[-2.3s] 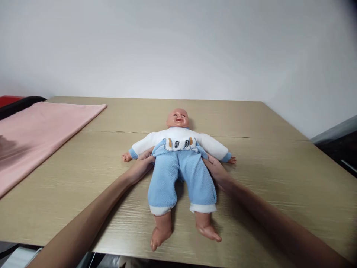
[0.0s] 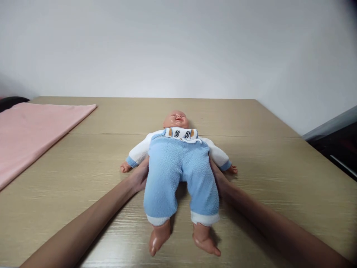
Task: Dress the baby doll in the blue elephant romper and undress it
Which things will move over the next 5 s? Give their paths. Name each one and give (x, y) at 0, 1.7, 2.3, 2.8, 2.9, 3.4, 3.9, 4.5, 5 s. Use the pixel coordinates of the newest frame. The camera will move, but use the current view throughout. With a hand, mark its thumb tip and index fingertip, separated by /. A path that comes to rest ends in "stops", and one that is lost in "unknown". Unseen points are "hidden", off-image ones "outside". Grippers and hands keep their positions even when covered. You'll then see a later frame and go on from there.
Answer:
baby doll in white shirt: hidden (173, 137) (172, 135) (172, 135) (172, 135) (175, 141) (175, 144) (173, 146) (170, 145)

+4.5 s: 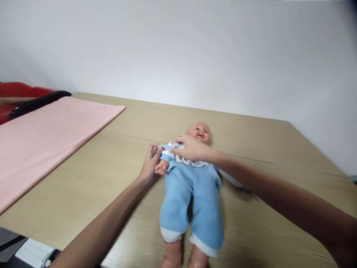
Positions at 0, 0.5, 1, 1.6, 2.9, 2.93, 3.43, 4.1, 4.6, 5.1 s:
baby doll in white shirt: (194, 162) (191, 160) (192, 159) (196, 152) (194, 155) (194, 155) (193, 153) stops
left hand: (163, 146)/(161, 149) (167, 141)/(169, 142) (176, 143)/(176, 144) (180, 136)/(179, 137) (228, 170)/(224, 169) (228, 170)/(224, 168) (230, 165)/(229, 154) (225, 161)/(225, 159) (214, 151)/(214, 153) (213, 152)/(215, 151)
right hand: (172, 148)/(172, 148) (175, 143)/(174, 141) (184, 146)/(186, 140) (223, 156)/(225, 148) (226, 171)/(224, 162) (226, 171)/(224, 163) (226, 167)/(221, 167) (228, 161)/(226, 163) (220, 154)/(220, 157) (209, 147)/(209, 153)

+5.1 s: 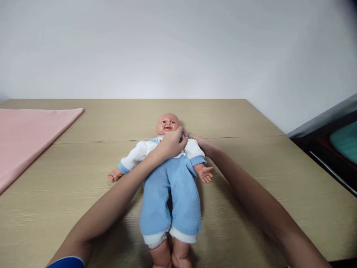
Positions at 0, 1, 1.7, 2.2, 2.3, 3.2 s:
blue elephant romper: (170, 182) (169, 182) (167, 184) (172, 185) (172, 185) (182, 180)
left hand: (185, 138)/(186, 137) (193, 149)/(190, 144) (199, 170)/(198, 165) (205, 161)/(202, 155) (206, 168)/(209, 162) (205, 142)/(203, 133)
right hand: (182, 135)/(183, 140) (204, 154)/(195, 142) (211, 152)/(209, 145) (205, 160)/(205, 147) (206, 160)/(205, 147) (212, 141)/(212, 129)

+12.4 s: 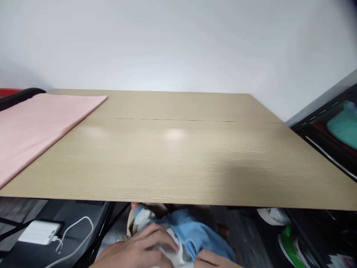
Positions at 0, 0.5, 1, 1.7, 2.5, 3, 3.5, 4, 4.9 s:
baby doll in white shirt: (170, 246) (161, 238) (161, 244) (156, 263) outside (154, 252) (152, 249) (150, 251) (148, 253)
blue elephant romper: (196, 235) (190, 237) (184, 239) (198, 255) (197, 249) (195, 249) (194, 249) (189, 248) (188, 246)
left hand: outside outside/(147, 263) (122, 264)/(146, 263) (148, 220)/(152, 212) (147, 240)/(147, 234) (153, 216)/(153, 210) (162, 208)/(162, 204) (158, 205)/(158, 200) (156, 206)/(158, 197)

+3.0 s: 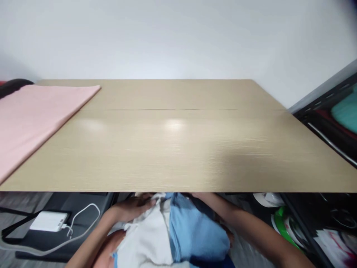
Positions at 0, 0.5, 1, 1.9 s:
left hand: (155, 204)/(154, 198) (163, 196)/(164, 192) (159, 194)/(159, 189) (158, 195)/(159, 186)

